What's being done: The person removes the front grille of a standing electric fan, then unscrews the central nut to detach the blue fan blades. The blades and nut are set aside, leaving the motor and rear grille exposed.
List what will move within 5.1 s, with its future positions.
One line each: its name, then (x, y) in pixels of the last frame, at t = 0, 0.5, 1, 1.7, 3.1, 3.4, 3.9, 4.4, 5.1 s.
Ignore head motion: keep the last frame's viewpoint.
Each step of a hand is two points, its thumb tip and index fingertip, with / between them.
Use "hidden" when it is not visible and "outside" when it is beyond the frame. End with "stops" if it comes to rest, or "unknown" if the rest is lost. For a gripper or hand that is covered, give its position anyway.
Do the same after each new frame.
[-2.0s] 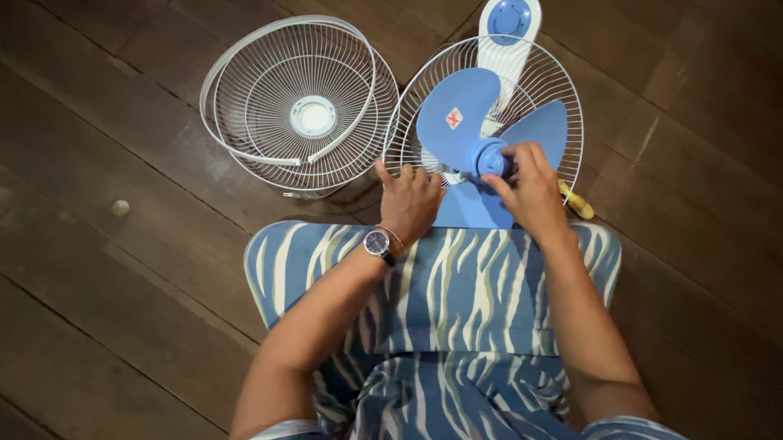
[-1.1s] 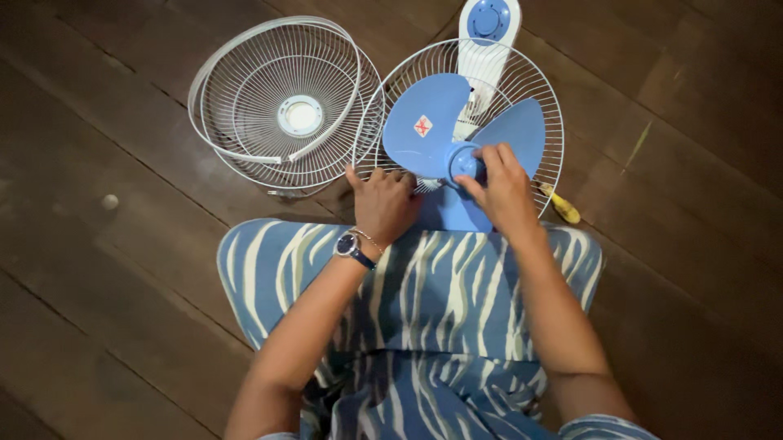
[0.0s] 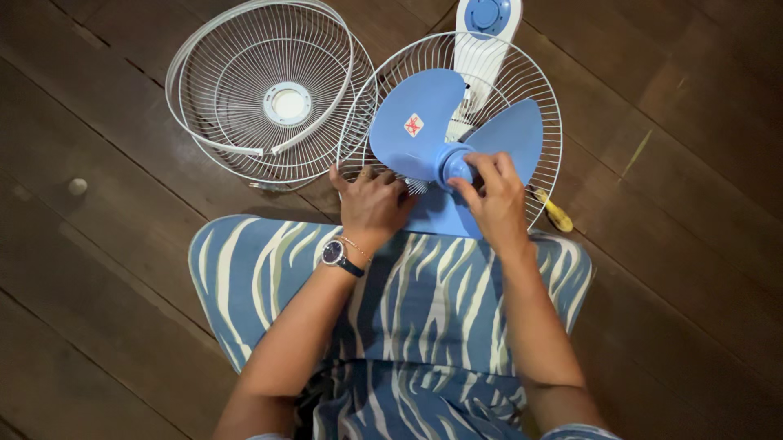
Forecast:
blue fan blade nut: (459, 169) (457, 167) (456, 167) (467, 158) (467, 156) (471, 151) (473, 154) (486, 146) (518, 162)
electric fan with blue blades: (450, 136) (448, 136) (450, 138) (444, 142) (444, 145) (448, 142) (449, 141) (436, 140) (426, 134)
left hand: (416, 197)/(401, 192) (412, 188)/(401, 187) (358, 167)/(369, 160) (371, 147)/(365, 92) (377, 170)/(360, 111) (375, 170)/(359, 110) (372, 162)/(359, 107) (366, 149)/(342, 92) (407, 167)/(406, 123)
right hand: (449, 181)/(467, 159) (450, 181)/(471, 158) (446, 178)/(472, 159) (461, 165)/(474, 144) (460, 169)/(476, 146) (457, 159)/(482, 137) (467, 163)/(478, 140) (482, 164)/(502, 125) (512, 183)/(533, 149)

